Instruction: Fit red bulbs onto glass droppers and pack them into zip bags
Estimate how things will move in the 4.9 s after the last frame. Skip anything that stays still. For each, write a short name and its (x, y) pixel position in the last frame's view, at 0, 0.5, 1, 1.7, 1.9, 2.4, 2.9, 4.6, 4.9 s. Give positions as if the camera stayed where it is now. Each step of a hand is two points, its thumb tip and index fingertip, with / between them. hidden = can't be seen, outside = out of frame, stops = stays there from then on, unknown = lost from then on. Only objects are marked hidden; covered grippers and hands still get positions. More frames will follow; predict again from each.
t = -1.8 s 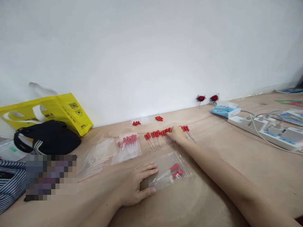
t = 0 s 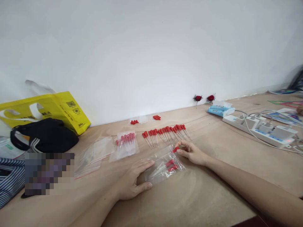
glass dropper with red bulb: (169, 155) (164, 162) (163, 164) hidden hidden hidden hidden hidden hidden
glass dropper with red bulb: hidden hidden hidden (177, 129) (182, 137) (185, 142) (170, 155) (163, 164) hidden
right hand: (176, 151)/(177, 150) (172, 157)/(171, 160) (179, 135)/(178, 135) (175, 134)/(176, 128) (177, 137)/(181, 125) (186, 136)/(188, 133) (176, 145)/(176, 145) (173, 132)/(173, 130) (181, 125)/(180, 129)

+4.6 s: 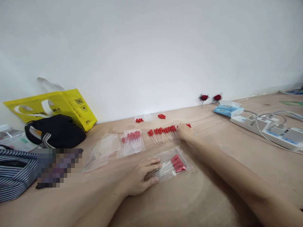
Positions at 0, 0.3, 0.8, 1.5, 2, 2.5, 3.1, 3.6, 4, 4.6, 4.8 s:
clear zip bag: (172, 165) (172, 165) (172, 165) (170, 161) (169, 162) (169, 162) (166, 167) (162, 171) (148, 156) (141, 140) (141, 140)
glass dropper with red bulb: hidden (190, 131) (189, 138) (175, 152) (169, 157) hidden hidden hidden hidden hidden hidden
left hand: (158, 180)/(164, 167) (158, 180)/(164, 167) (158, 179)/(163, 166) (158, 179)/(162, 161) (157, 178)/(161, 160) (158, 178)/(162, 161) (167, 155)/(163, 148) (167, 142)/(164, 147) (147, 141)/(142, 135) (131, 130)/(126, 125) (115, 142)/(107, 139)
right hand: (178, 131)/(178, 129) (188, 124)/(187, 128) (191, 134)/(194, 130) (179, 146)/(180, 147) (175, 148)/(177, 149) (173, 151)/(173, 152) (178, 159)/(182, 159) (173, 153)/(175, 151) (175, 150)/(176, 147) stops

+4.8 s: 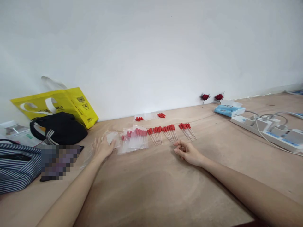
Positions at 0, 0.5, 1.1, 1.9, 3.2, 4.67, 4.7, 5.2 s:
clear zip bag: hidden (103, 143) (163, 167) (159, 161) (164, 159) stops
glass dropper with red bulb: (192, 131) (192, 131) (192, 131) (192, 131) (192, 131) (185, 139) (185, 139) (169, 156)
left hand: (114, 139)/(107, 137) (106, 144)/(105, 148) (159, 159)/(159, 154) (166, 176)/(167, 158) (157, 170)/(159, 153) (157, 170)/(159, 156) (157, 170)/(159, 155) (157, 170)/(158, 154)
right hand: (173, 150)/(174, 147) (174, 152)/(174, 148) (174, 152)/(175, 150) (177, 168)/(172, 167) (180, 173)/(173, 167) (187, 134)/(188, 136) (187, 134)/(188, 136) (173, 152)/(178, 149)

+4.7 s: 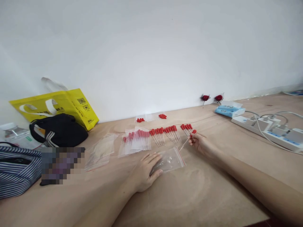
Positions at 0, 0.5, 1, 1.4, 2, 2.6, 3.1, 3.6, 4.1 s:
glass dropper with red bulb: (188, 140) (173, 157) (169, 163) (168, 160) stops
glass dropper with red bulb: hidden (193, 131) (193, 131) (193, 131) (195, 130) (176, 155) (170, 164) stops
right hand: (190, 135)/(191, 136) (178, 153)/(181, 150) (178, 156)/(178, 161) (191, 130)/(193, 128) (192, 129)/(195, 122) (184, 146)/(181, 145) (177, 162)/(180, 164) (190, 131)/(191, 129) (191, 130)/(196, 121)

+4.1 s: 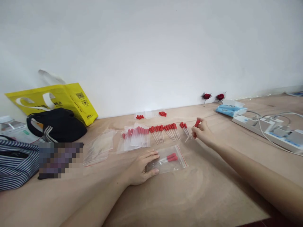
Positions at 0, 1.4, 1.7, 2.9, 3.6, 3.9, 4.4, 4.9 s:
glass dropper with red bulb: (193, 131) (169, 165) (169, 165) hidden hidden hidden hidden hidden
glass dropper with red bulb: (188, 131) (188, 131) (190, 129) (169, 156) (166, 155) stops
glass dropper with red bulb: hidden hidden hidden (186, 130) (186, 130) (183, 130) (194, 133) (192, 138)
right hand: (191, 129)/(196, 119) (189, 130)/(189, 129) (188, 129)/(188, 127) (175, 149)/(176, 152) (184, 130)/(186, 129) (179, 129)/(182, 129) (191, 130)/(192, 131) (190, 136)/(194, 128)

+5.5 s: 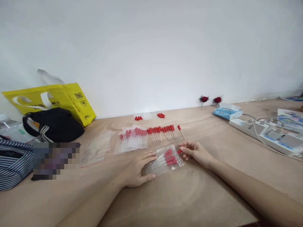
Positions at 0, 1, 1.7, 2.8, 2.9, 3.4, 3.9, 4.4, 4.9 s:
clear zip bag: (165, 160) (165, 160) (165, 160) (166, 173) (166, 173) (173, 175) (173, 176) (144, 156) (135, 138)
glass dropper with red bulb: (173, 156) (166, 159) hidden hidden hidden hidden hidden hidden hidden
left hand: (155, 177)/(158, 158) (155, 176)/(159, 158) (153, 167)/(160, 158) (161, 168)/(163, 162) (162, 161)/(164, 158) (169, 152)/(168, 148) (167, 150)/(164, 147) (148, 139)/(142, 128) (131, 125)/(128, 120)
right hand: (180, 148)/(180, 147) (173, 155)/(176, 156) (173, 157)/(174, 158) (181, 165)/(184, 161) (180, 164)/(184, 160) (177, 152)/(181, 149) (176, 150)/(178, 146) (176, 149)/(176, 145) (176, 150)/(175, 146)

